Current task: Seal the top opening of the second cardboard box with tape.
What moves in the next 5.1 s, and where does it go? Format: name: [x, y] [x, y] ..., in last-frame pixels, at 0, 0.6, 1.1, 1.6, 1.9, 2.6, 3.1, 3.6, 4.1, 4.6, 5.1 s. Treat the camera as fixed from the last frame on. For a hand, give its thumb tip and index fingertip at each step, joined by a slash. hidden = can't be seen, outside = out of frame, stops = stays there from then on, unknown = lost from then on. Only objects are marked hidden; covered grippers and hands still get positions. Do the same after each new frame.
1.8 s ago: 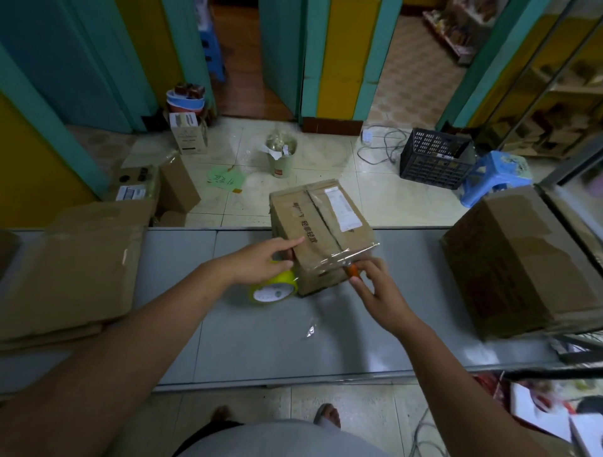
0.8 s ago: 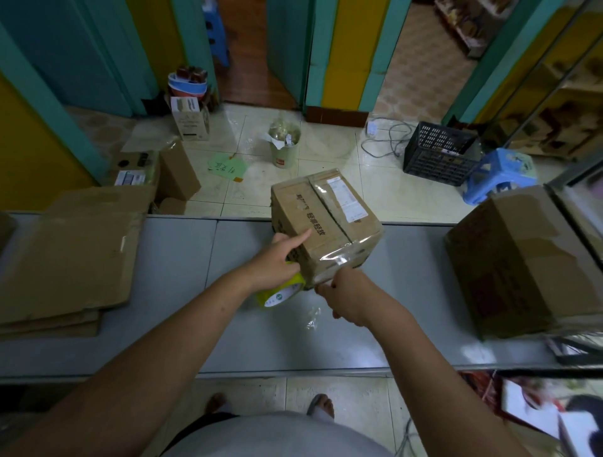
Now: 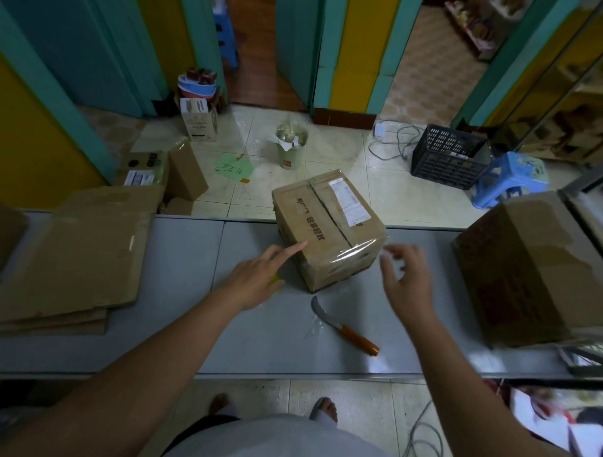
yellow-green tape roll: [271, 282] [269, 302] stops
left hand: [283, 281]/[302, 238] [284, 268]/[305, 228] [289, 253]/[301, 233] [308, 260]/[315, 245] [302, 261]/[309, 251] [294, 258]/[280, 266] [289, 258]/[292, 256] [283, 260]/[289, 261] [282, 254]/[283, 256] [284, 248]/[283, 242] [288, 257]/[291, 227]
right hand: [382, 258]/[384, 249] [369, 251]/[373, 233] [383, 260]/[374, 246] [362, 271]/[360, 255] [367, 273]/[356, 257] [370, 275]/[377, 276] [366, 276]/[372, 273] [374, 269]/[378, 260] [361, 268]/[358, 248] [360, 270]/[358, 249] [371, 273]/[363, 249]

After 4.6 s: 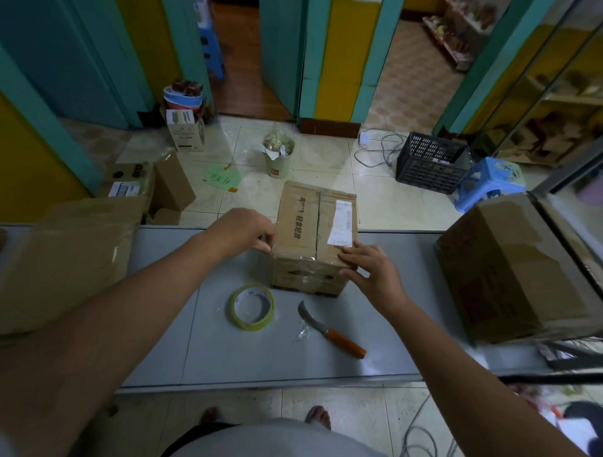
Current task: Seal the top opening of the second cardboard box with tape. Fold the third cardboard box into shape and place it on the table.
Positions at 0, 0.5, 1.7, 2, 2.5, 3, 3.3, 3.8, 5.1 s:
printed cardboard box with white label: [314, 238] [316, 237] [307, 230] [304, 229] [335, 216] [330, 234] [353, 233] [453, 270] hidden
left hand: [268, 254]/[267, 248] [272, 263]/[275, 233] [286, 206]/[284, 226] [282, 222]/[280, 215] [314, 218]/[307, 223] [310, 231]/[304, 227] [328, 229]/[323, 226] [432, 268]/[411, 258] [47, 293]/[15, 279]
right hand: [344, 273]/[341, 252] [354, 276]/[346, 253] [340, 249]/[353, 233] [335, 243]/[327, 253] [312, 251]/[331, 225] [380, 244]/[378, 247] [384, 246]/[393, 241] [496, 289]/[486, 302] [83, 264]/[109, 238]

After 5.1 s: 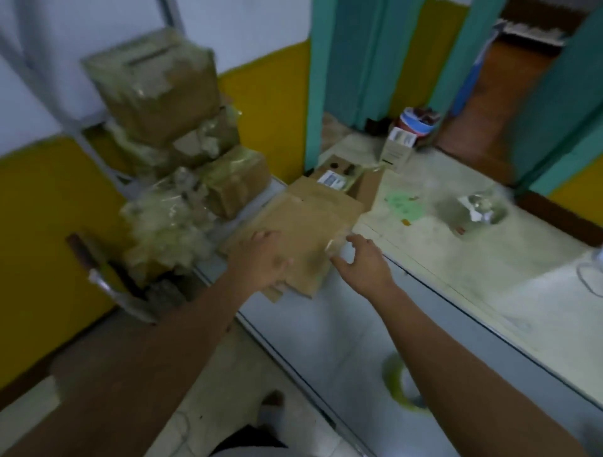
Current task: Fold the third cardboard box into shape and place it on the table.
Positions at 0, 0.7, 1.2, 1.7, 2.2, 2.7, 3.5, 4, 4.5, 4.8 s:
small plain cardboard box: [300, 231] [300, 227] [353, 214] [511, 285] [551, 335] [533, 343] [515, 340] [516, 343] [500, 334] [493, 327]
left hand: [293, 258]/[279, 231] [253, 240]/[242, 241] [302, 237]/[294, 225] [459, 277]/[461, 258] [478, 309]/[488, 285] [556, 327]/[499, 278] [512, 343]/[535, 290] [531, 350]/[549, 312] [539, 333]/[519, 296] [487, 304]/[495, 294]
right hand: [328, 254]/[348, 241] [319, 253]/[341, 238] [399, 255]/[419, 233] [573, 386]/[595, 373] outside [537, 372]/[536, 346] outside outside [544, 377]/[602, 366] [532, 400]/[531, 409]

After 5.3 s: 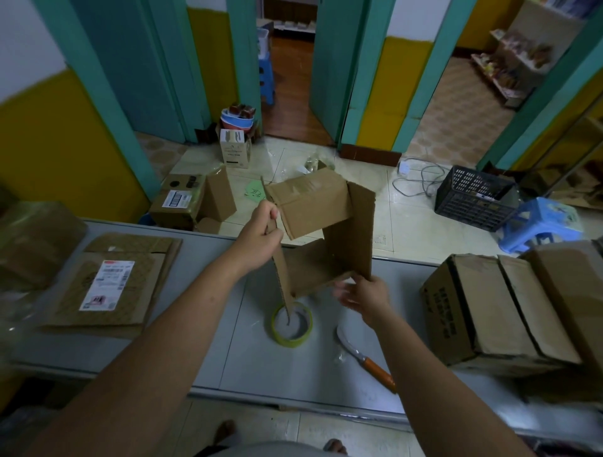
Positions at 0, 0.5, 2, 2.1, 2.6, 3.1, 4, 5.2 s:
small plain cardboard box: [320, 237] [304, 219] [312, 255] [312, 256] [331, 201] [342, 267] [339, 279] [337, 275]
yellow-green tape roll: [292, 323] [292, 323] [292, 323] [292, 323] [292, 323] [292, 323] [253, 335] [245, 326]
left hand: [275, 233]/[274, 223] [295, 222]/[283, 220] [316, 244]/[284, 211] [312, 246]/[277, 211] [299, 246]/[286, 214] [308, 284]/[311, 278] [238, 326]/[265, 319] [301, 297]/[321, 262]
right hand: [355, 278]/[350, 278] [348, 248]/[349, 239] [346, 251]/[346, 241] [325, 271]/[337, 248] [347, 255]/[361, 240] [372, 287]/[369, 288] [379, 286]/[367, 291] [353, 260]/[368, 223]

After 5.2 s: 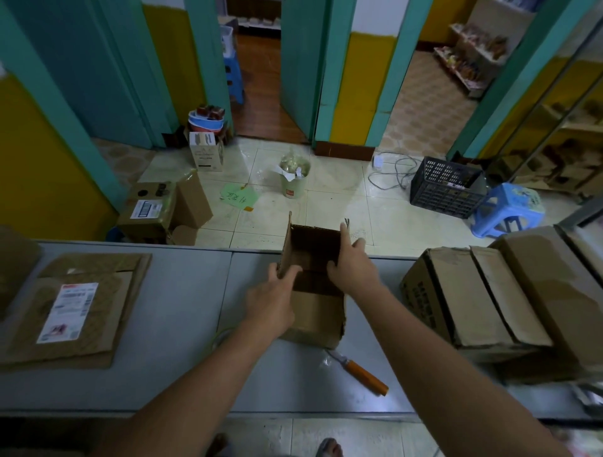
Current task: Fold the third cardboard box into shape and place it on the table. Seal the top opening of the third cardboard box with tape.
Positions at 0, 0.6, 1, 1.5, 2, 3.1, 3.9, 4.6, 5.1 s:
yellow-green tape roll: [224, 340] [224, 340] [224, 340] [224, 340] [233, 346] [278, 273] [269, 306] [269, 359] [308, 363]
left hand: [281, 306]/[299, 267] [314, 315]/[313, 277] [313, 314]/[311, 283] [296, 309]/[290, 279] [236, 373]/[225, 376] [280, 299]/[278, 286] [273, 284]/[251, 313] [278, 336]/[257, 368] [316, 326]/[317, 354]
right hand: [332, 263]/[344, 223] [321, 284]/[321, 281] [322, 318]/[331, 292] [336, 364]/[338, 354] [289, 358]/[285, 361] [308, 269]/[303, 266] [314, 259]/[315, 264] [349, 207]/[353, 210] [325, 217]/[331, 221]

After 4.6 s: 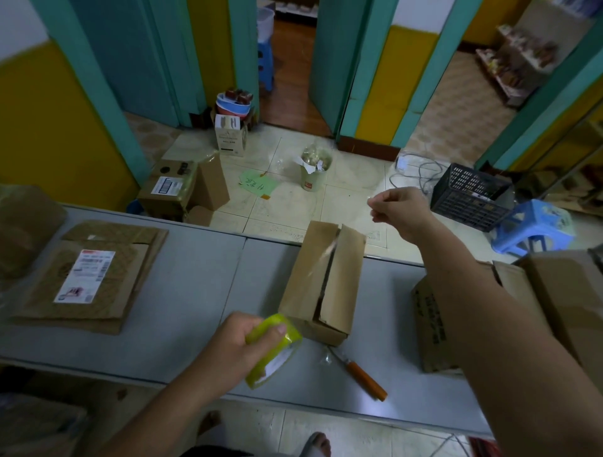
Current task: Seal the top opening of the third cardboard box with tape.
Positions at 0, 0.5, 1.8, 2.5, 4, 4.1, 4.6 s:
yellow-green tape roll: [272, 350] [342, 300] [307, 328] [303, 361] [298, 381] [296, 384] [297, 394]
curved knife with orange handle: [351, 367] [351, 367] [351, 367] [351, 367] [350, 355] [346, 355] [341, 350]
left hand: [284, 328]/[260, 356] [323, 322]/[321, 350] [316, 336]/[309, 360] [314, 344]/[313, 363] [311, 358]/[304, 312] stops
right hand: [371, 206]/[374, 210] [343, 214]/[348, 218] [334, 232]/[343, 231] [318, 273]/[323, 250] [351, 363]/[347, 352] [348, 364]/[344, 352] [340, 353]/[339, 351]

